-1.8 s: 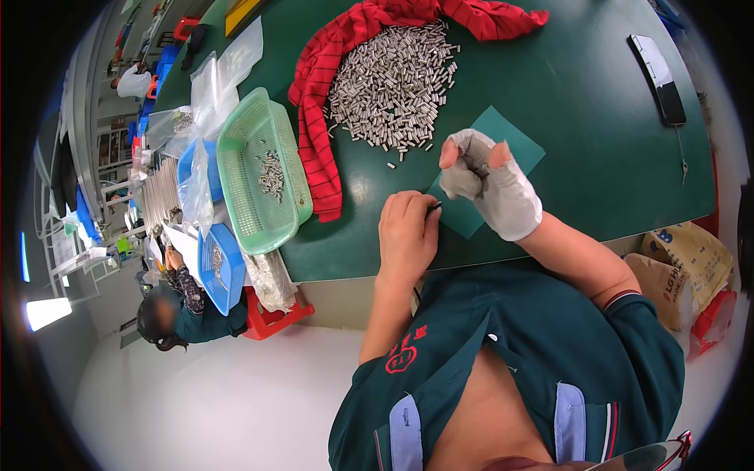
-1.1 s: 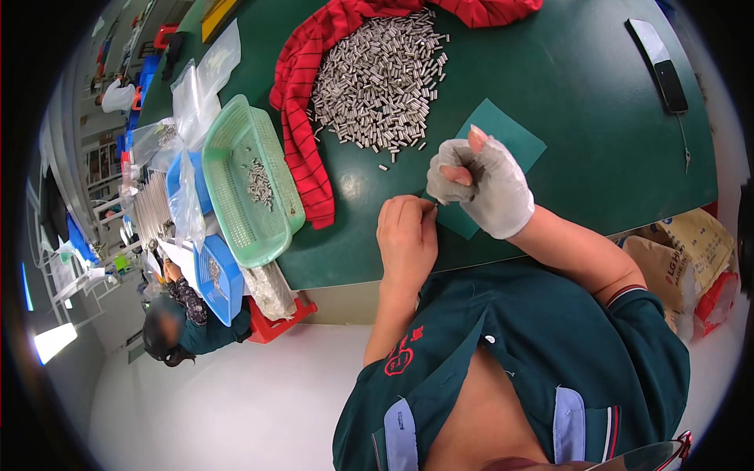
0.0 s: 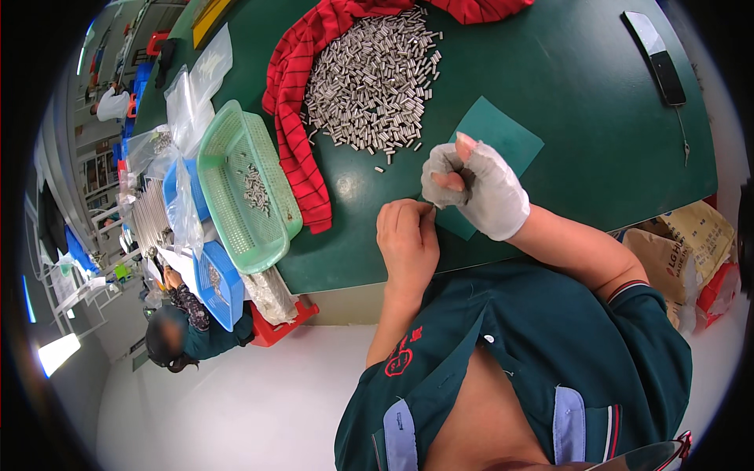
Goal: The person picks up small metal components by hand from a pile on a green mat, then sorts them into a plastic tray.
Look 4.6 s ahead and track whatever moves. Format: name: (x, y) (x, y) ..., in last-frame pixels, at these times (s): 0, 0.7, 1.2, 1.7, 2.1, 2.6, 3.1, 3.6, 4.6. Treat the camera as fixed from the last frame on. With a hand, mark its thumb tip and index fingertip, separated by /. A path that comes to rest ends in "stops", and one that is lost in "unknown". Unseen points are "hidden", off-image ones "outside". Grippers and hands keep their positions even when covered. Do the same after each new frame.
small metal cylinder: (431, 207) (434, 211) (422, 202) (422, 213) (419, 206) (237, 217) hidden hidden hidden
left hand: (427, 213)/(426, 211) (427, 214)/(426, 210) (414, 209)/(410, 208) (415, 215)/(411, 216) (413, 208)/(407, 210) (254, 216)/(247, 211) (321, 162)/(313, 143) (307, 155)/(298, 138) (306, 130)/(303, 107)
right hand: (460, 131)/(460, 186) (452, 156)/(461, 201) (436, 166)/(446, 197) (427, 218)/(425, 213) (428, 207)/(425, 205) (439, 208)/(440, 210) (444, 211)/(439, 216) stops

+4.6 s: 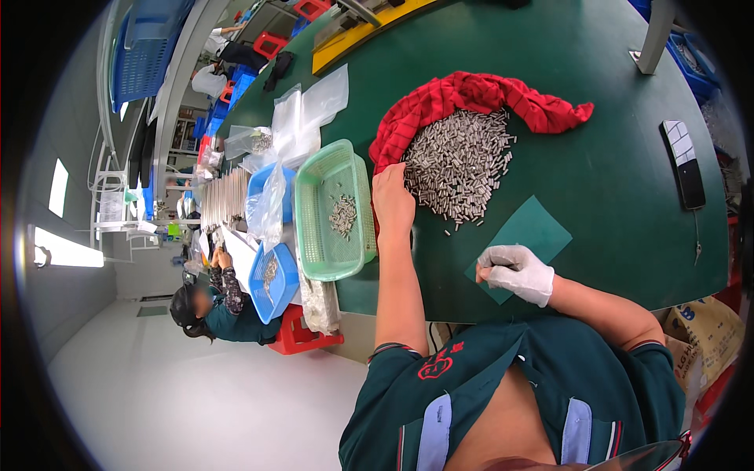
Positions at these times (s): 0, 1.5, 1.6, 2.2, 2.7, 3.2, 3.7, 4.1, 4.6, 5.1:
left hand: (398, 183)/(400, 165) (398, 210)/(394, 195) (398, 210)/(395, 195) (396, 197)/(397, 183) (406, 215)/(407, 203) (391, 213)/(392, 201) (403, 226)/(401, 215) (410, 260)/(404, 245) (438, 233)/(436, 229) (411, 225)/(407, 219)

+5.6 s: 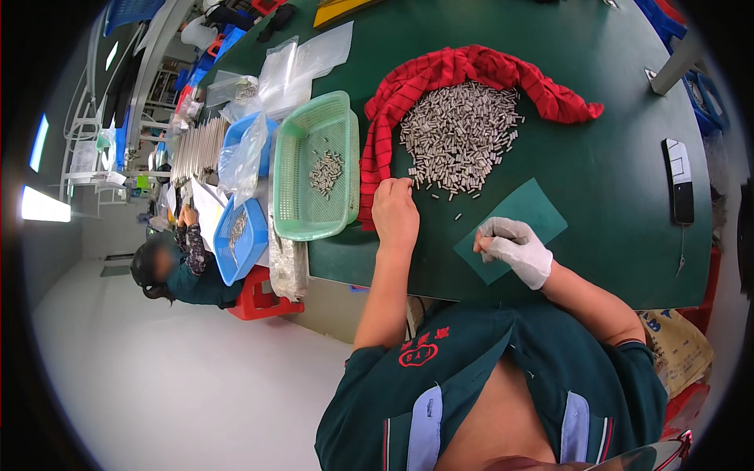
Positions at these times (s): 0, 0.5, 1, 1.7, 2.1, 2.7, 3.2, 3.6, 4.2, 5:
small metal cylinder: hidden hidden hidden hidden hidden hidden hidden hidden (427, 223) (456, 241)
left hand: (407, 189)/(407, 181) (421, 190)/(421, 183) (393, 185)/(392, 173) (415, 207)/(415, 200) (447, 209)/(448, 203) (405, 176)/(405, 168) (395, 185)/(392, 174) (396, 178)/(395, 174) (422, 218)/(421, 216) (452, 241)/(450, 233)

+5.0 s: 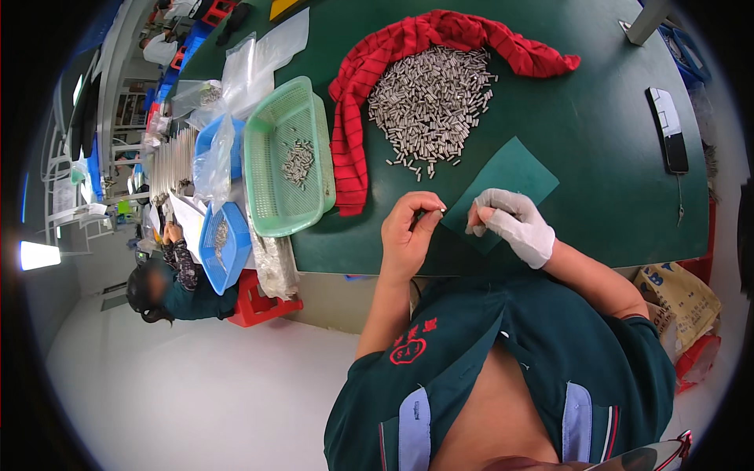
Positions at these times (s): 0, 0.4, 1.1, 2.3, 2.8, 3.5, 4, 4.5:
small metal cylinder: (442, 212) (450, 205) (454, 207) (466, 208) (462, 221) stops
left hand: (437, 212)/(434, 205) (443, 210)/(442, 198) (445, 208)/(439, 210) (460, 214)/(458, 202) (459, 226)/(456, 219) stops
right hand: (480, 208)/(475, 222) (498, 177)/(487, 195) (459, 210)/(456, 206) (502, 173)/(494, 185) (532, 160)/(503, 195) (507, 154)/(506, 190) (507, 151)/(504, 191) (500, 155)/(501, 194)

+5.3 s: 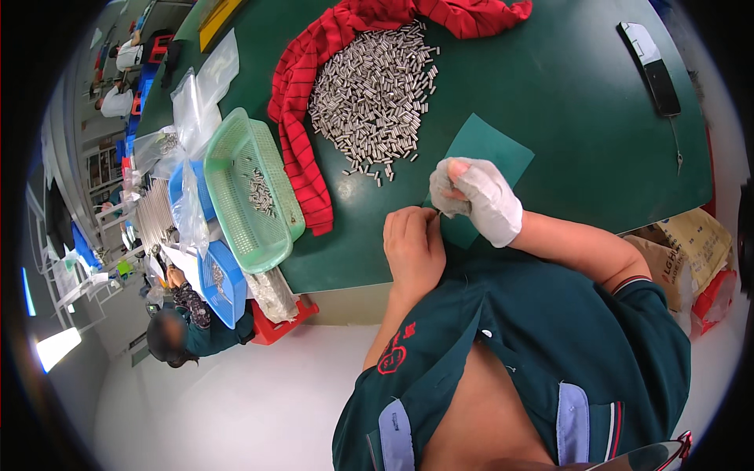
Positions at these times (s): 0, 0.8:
small metal cylinder: (438, 213) (408, 221)
left hand: (433, 220)/(432, 216) (406, 220)/(400, 219)
right hand: (451, 156)/(462, 197) (421, 221)/(419, 222)

